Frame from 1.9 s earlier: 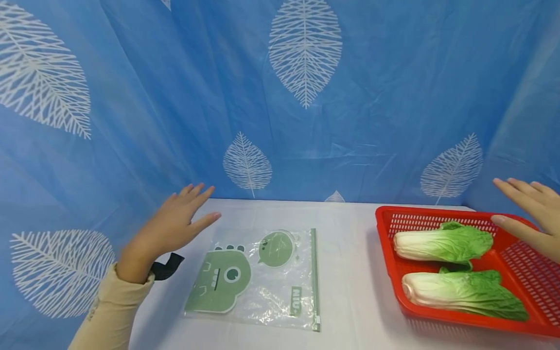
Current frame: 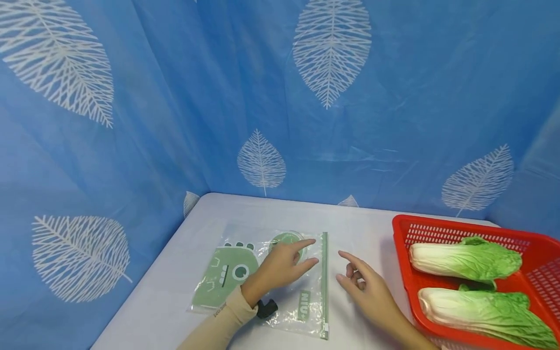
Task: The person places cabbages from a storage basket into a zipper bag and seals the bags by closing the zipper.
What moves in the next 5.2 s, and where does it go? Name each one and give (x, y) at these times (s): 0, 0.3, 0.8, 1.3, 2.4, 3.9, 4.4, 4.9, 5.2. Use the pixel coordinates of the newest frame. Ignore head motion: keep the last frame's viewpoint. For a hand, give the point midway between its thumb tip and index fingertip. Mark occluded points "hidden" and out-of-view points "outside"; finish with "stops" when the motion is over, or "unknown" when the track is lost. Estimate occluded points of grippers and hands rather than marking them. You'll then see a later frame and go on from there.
clear zipper bag with green dinosaur print: (264, 279) (264, 279) (264, 279) (267, 279) (276, 276) (282, 273) (288, 267) stops
left hand: (320, 252) (327, 258) (336, 275) (333, 279) (334, 273) (312, 252) (316, 249) (322, 257) (317, 259)

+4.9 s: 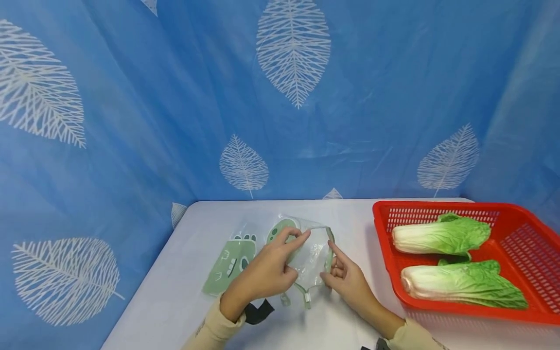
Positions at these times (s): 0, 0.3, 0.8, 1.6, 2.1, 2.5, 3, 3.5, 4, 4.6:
clear zipper bag with green dinosaur print: (270, 265) (270, 264) (271, 259) (271, 258) (273, 255) (275, 254) (274, 254) (270, 253) stops
left hand: (303, 250) (300, 252) (292, 240) (290, 238) (284, 237) (289, 237) stops
right hand: (327, 258) (328, 259) (327, 256) (326, 257) (328, 254) (328, 254) (328, 252) (334, 253) (351, 268) (406, 268)

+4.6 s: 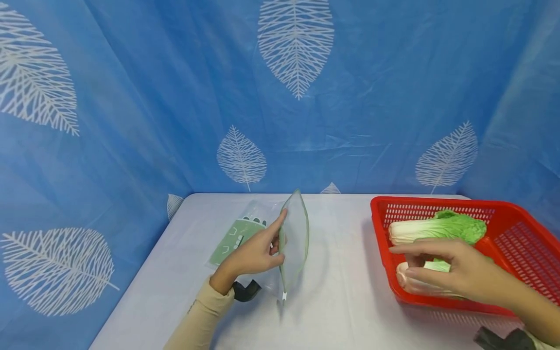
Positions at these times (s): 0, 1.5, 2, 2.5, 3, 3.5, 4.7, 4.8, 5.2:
napa cabbage with ruffled leaves: (455, 280) (454, 283) (453, 283) (451, 274) (442, 257) (373, 247) (318, 246) (319, 247) (318, 251)
right hand: (404, 264) (422, 276) (420, 276) (424, 255) (420, 227) (353, 225) (302, 230) (301, 233) (298, 237)

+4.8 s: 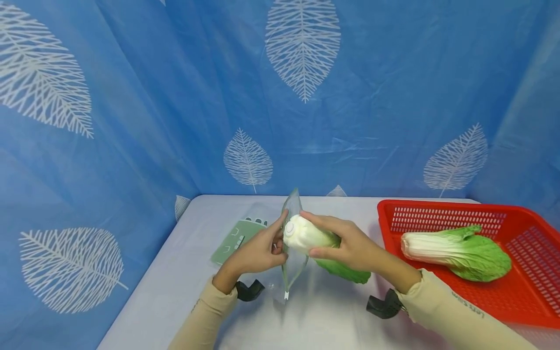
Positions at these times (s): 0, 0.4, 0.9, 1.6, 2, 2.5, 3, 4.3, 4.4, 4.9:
clear zipper bag with green dinosaur print: (266, 248) (261, 248) (261, 250) (259, 262) (258, 262) (259, 261) (256, 260) (261, 261) (259, 261) (249, 268)
napa cabbage with ruffled leaves: (326, 248) (325, 252) (328, 259) (333, 279) (331, 277) (331, 273) (328, 275) (317, 260) (313, 259) (301, 263)
left hand: (289, 231) (287, 231) (288, 233) (298, 249) (297, 247) (296, 245) (295, 245) (300, 246) stops
right hand: (308, 234) (305, 238) (305, 243) (309, 271) (321, 270) (341, 266) (339, 278) (323, 264) (319, 262) (310, 264)

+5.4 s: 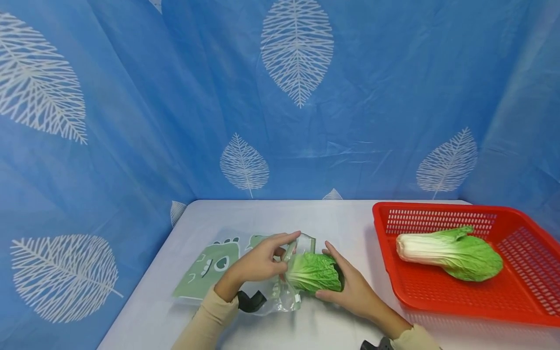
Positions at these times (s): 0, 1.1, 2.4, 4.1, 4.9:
clear zipper bag with green dinosaur print: (246, 271) (242, 272) (261, 268) (290, 218) (236, 235)
napa cabbage with ruffled leaves: (301, 270) (289, 267) (291, 242) (293, 218) (219, 261)
left hand: (297, 249) (299, 247) (269, 214) (250, 174) (239, 191)
right hand: (323, 267) (305, 258) (324, 243) unknown

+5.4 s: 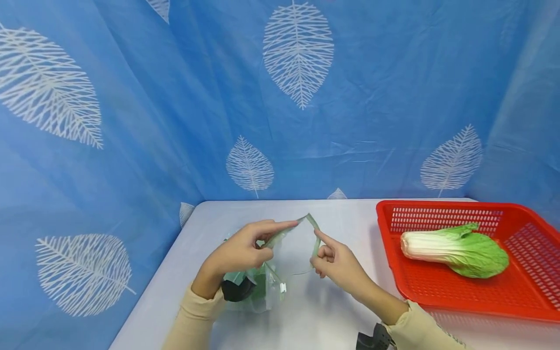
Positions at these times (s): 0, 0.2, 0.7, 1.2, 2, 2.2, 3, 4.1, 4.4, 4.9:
clear zipper bag with green dinosaur print: (256, 264) (262, 270) (265, 273) (265, 269) (265, 268) (265, 269) (263, 270) (265, 266) stops
napa cabbage with ruffled leaves: (246, 282) (252, 281) (260, 286) stops
left hand: (285, 236) (299, 247) (311, 251) (314, 246) stops
right hand: (314, 245) (322, 254) (331, 263) (334, 262) (351, 248) (370, 230) (415, 228) (415, 238) stops

